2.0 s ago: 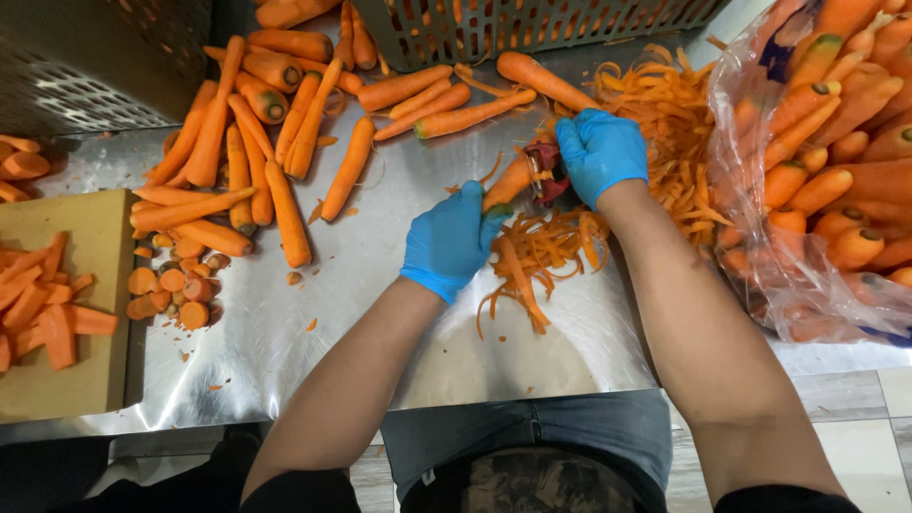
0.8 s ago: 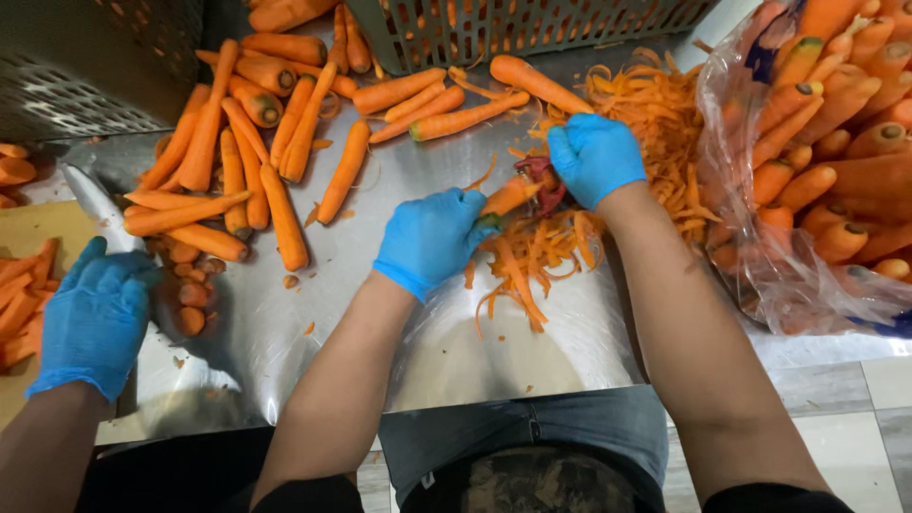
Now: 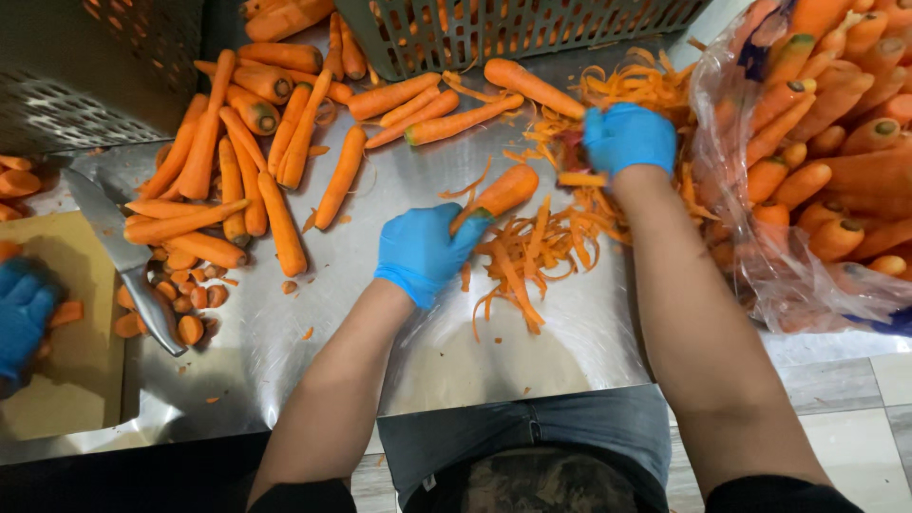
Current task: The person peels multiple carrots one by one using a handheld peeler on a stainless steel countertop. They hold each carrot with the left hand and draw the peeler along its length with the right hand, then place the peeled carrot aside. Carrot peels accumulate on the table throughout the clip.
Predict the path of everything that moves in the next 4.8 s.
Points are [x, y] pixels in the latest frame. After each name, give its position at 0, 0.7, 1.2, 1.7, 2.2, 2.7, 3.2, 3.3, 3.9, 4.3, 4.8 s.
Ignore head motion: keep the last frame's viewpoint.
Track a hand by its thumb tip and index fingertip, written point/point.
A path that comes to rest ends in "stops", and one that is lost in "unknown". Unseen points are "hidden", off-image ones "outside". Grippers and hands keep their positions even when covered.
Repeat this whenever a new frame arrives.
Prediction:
red handheld peeler: [574, 152] [499, 205] [500, 222] [554, 177] [528, 196] [502, 215] [514, 216] [515, 216] [506, 203] [560, 161] [520, 192]
thick carrot: [502, 195] [476, 219] [477, 225] [498, 213] [490, 210] [475, 216] [487, 224] [488, 225] [484, 217] [507, 189] [494, 211]
left hand: [487, 219]/[461, 238] [501, 233]/[464, 212] [505, 232]/[471, 216] [482, 218]/[449, 218] [460, 194]/[448, 206] [460, 199]/[478, 212] [501, 219]/[480, 234] [506, 223]/[482, 235] [498, 221]/[474, 233] [496, 222]/[465, 230] [474, 205]/[458, 225]
right hand: [575, 109]/[599, 131] [522, 161]/[537, 177] [511, 169]/[525, 192] [567, 128]/[581, 153] [548, 146]/[562, 173] [520, 161]/[536, 185] [521, 164]/[541, 183] [521, 165]/[542, 183] [529, 156]/[547, 176] [568, 123]/[588, 144] [539, 139]/[551, 154]

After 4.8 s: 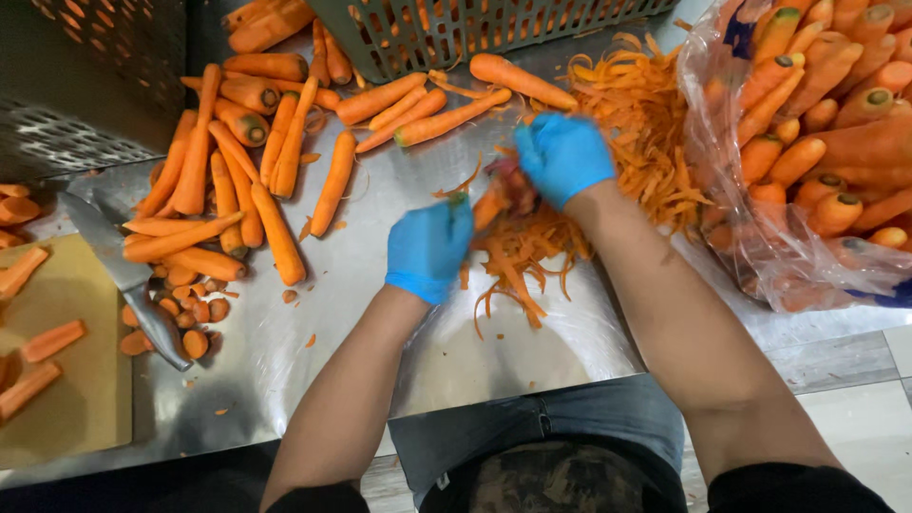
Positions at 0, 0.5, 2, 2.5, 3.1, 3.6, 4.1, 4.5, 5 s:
red handheld peeler: [514, 185] [550, 146] [508, 197] [508, 193] [505, 202] [511, 192] [542, 175] [537, 183] [576, 163]
thick carrot: [489, 207] hidden [490, 213] [472, 206] [485, 224] [488, 216] [507, 209] [511, 214] [527, 210]
tapered carrot: [522, 81] [523, 63] stops
left hand: [469, 202]/[454, 223] [491, 216]/[463, 212] [502, 229]/[476, 224] [479, 215]/[460, 225] [492, 241]/[465, 237] [491, 241]/[462, 242] [493, 254]/[467, 240] [499, 263]/[476, 249] [500, 269]/[490, 260]
right hand: [529, 131]/[543, 145] [560, 102]/[557, 87] [520, 153]/[541, 166] [530, 143]/[551, 160] [522, 159]/[542, 171] [530, 145]/[551, 160] [540, 144]/[560, 157] [546, 148]/[570, 160] [567, 131]/[591, 155]

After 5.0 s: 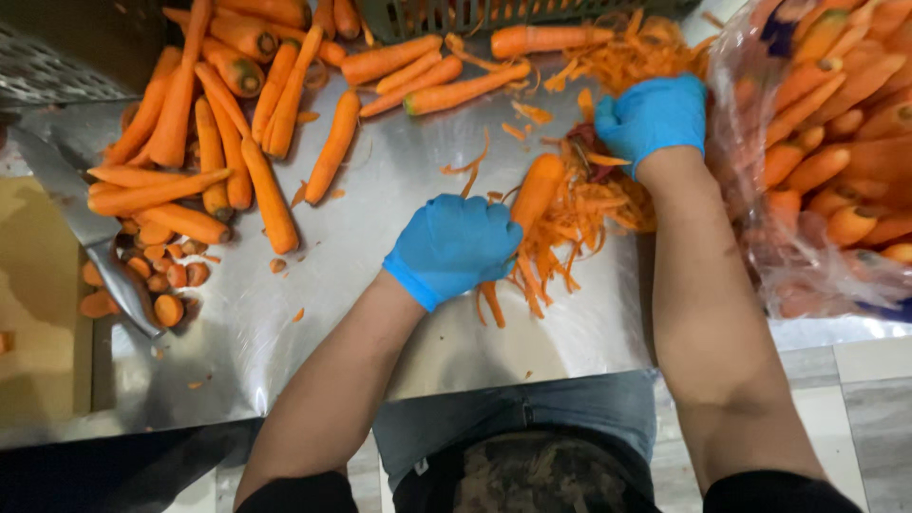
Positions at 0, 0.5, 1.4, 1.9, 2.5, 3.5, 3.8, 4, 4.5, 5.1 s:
red handheld peeler: [586, 150] [582, 143] [570, 138] [557, 135] [503, 180] [486, 183] [564, 130] [520, 152] [551, 148] [578, 121]
thick carrot: [534, 194] [516, 193] [489, 177] [487, 177] [475, 192] [473, 202] [488, 186] [487, 191] [483, 182] [490, 174]
left hand: [500, 253]/[491, 243] [479, 237]/[458, 216] [462, 210]/[459, 182] [465, 212]/[458, 182] [489, 208]/[468, 158] [477, 214]/[453, 192] [450, 210]/[448, 193] [449, 208]/[446, 191] [450, 215]/[443, 189] [478, 214]/[464, 179]
right hand: [581, 116]/[601, 143] [599, 98]/[616, 126] [573, 104]/[588, 128] [566, 97]/[582, 124] [508, 139]/[532, 158] [497, 142]/[525, 159] [568, 98]/[586, 120] [541, 113]/[560, 140] [573, 94]/[587, 128] [617, 73]/[620, 112]

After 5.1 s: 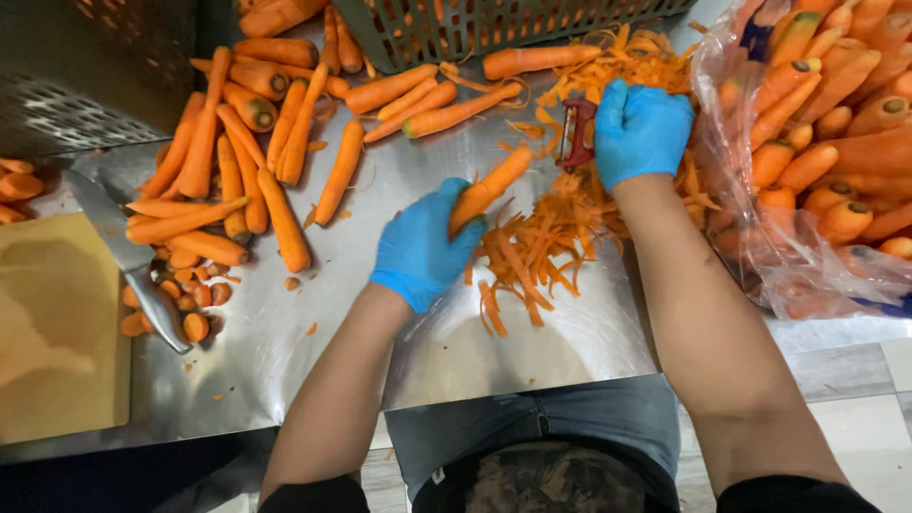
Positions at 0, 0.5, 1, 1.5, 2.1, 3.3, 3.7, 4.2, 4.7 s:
red handheld peeler: [576, 134] [504, 199] [559, 146] [564, 140] [602, 135] [532, 158] [527, 244] [537, 182] [508, 184]
thick carrot: [489, 190] [480, 211] [484, 183] [365, 120] [279, 180] stops
medium carrot with green end: [389, 88] [389, 88] [389, 88] [389, 88] [389, 88] [404, 76] [401, 80] [481, 190] [474, 201]
slim pointed carrot: [413, 110] [413, 110] [413, 110] [413, 110] [413, 110] [413, 110] [428, 114] [443, 127] [443, 127]
left hand: [480, 228]/[465, 195] [488, 223]/[458, 208] [485, 213]/[469, 184] [376, 163]/[350, 125] [478, 265]/[409, 175] [417, 87]/[405, 54] [405, 90]/[380, 70] [457, 194]/[458, 171] [483, 222]/[459, 214]
right hand: [610, 86]/[617, 122] [530, 155]/[549, 174] [585, 105]/[597, 131] [585, 92]/[605, 124] [636, 97]/[610, 114] [540, 128]/[550, 151] [497, 215]/[528, 222] [528, 145]/[566, 159] [523, 158]/[531, 165]

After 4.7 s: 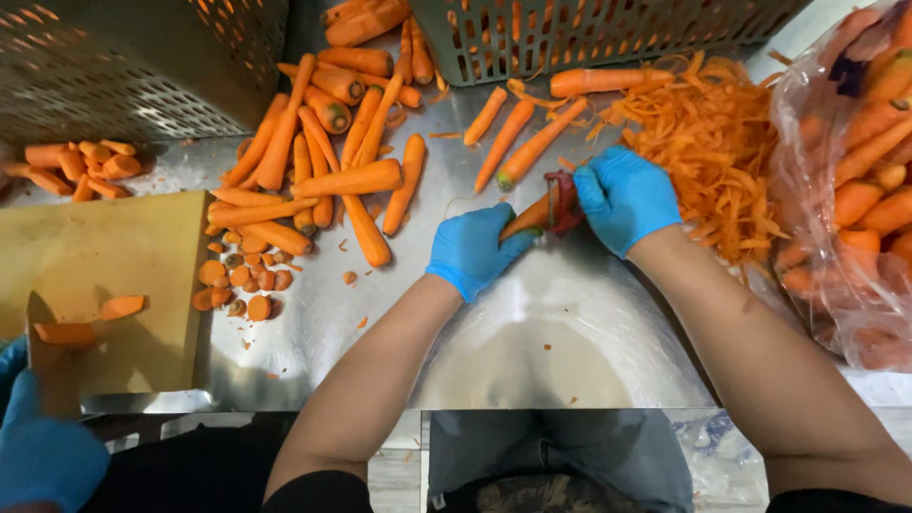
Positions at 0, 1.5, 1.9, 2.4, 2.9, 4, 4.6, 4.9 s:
red handheld peeler: [563, 202] [585, 225] [622, 195] [604, 206] [595, 215] [628, 190] [571, 225] [636, 175]
medium carrot with green end: [532, 217] [548, 216] [556, 220] [561, 231] [562, 239] [549, 227] [541, 232] [549, 222]
left hand: [535, 238]/[511, 228] [537, 246]/[512, 250] [543, 260]/[514, 259] [545, 277]/[517, 272] [545, 284]/[520, 272] [520, 252]/[502, 271] [529, 268]/[507, 253] [522, 259]/[503, 249]
right hand: [582, 178]/[588, 185] [599, 187]/[618, 202] [629, 154]/[652, 169] [607, 180]/[616, 187] [608, 188]/[630, 196] [623, 162]/[630, 187] [582, 194]/[601, 207] [646, 174]/[654, 172]

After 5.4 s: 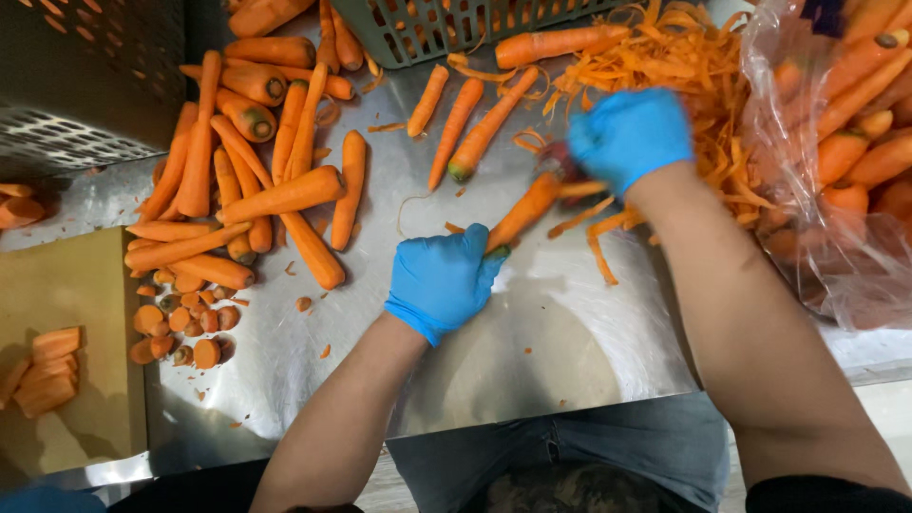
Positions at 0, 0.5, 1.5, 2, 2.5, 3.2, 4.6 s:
red handheld peeler: [564, 168] [555, 191] [600, 136] [562, 157] [589, 146] [504, 217] [574, 160]
medium carrot with green end: [523, 212] [514, 218] [519, 210] [516, 207] [520, 210] [489, 228] [510, 206]
left hand: [502, 257]/[475, 252] [508, 254]/[484, 250] [511, 255]/[479, 257] [509, 253]/[476, 254] [498, 236]/[477, 261] [494, 231]/[477, 263] [484, 226]/[471, 265]
right hand: [577, 135]/[602, 147] [556, 147]/[576, 160] [597, 97]/[624, 121] [565, 133]/[583, 144] [588, 100]/[604, 117] [526, 166]/[545, 176] [588, 123]/[603, 136]

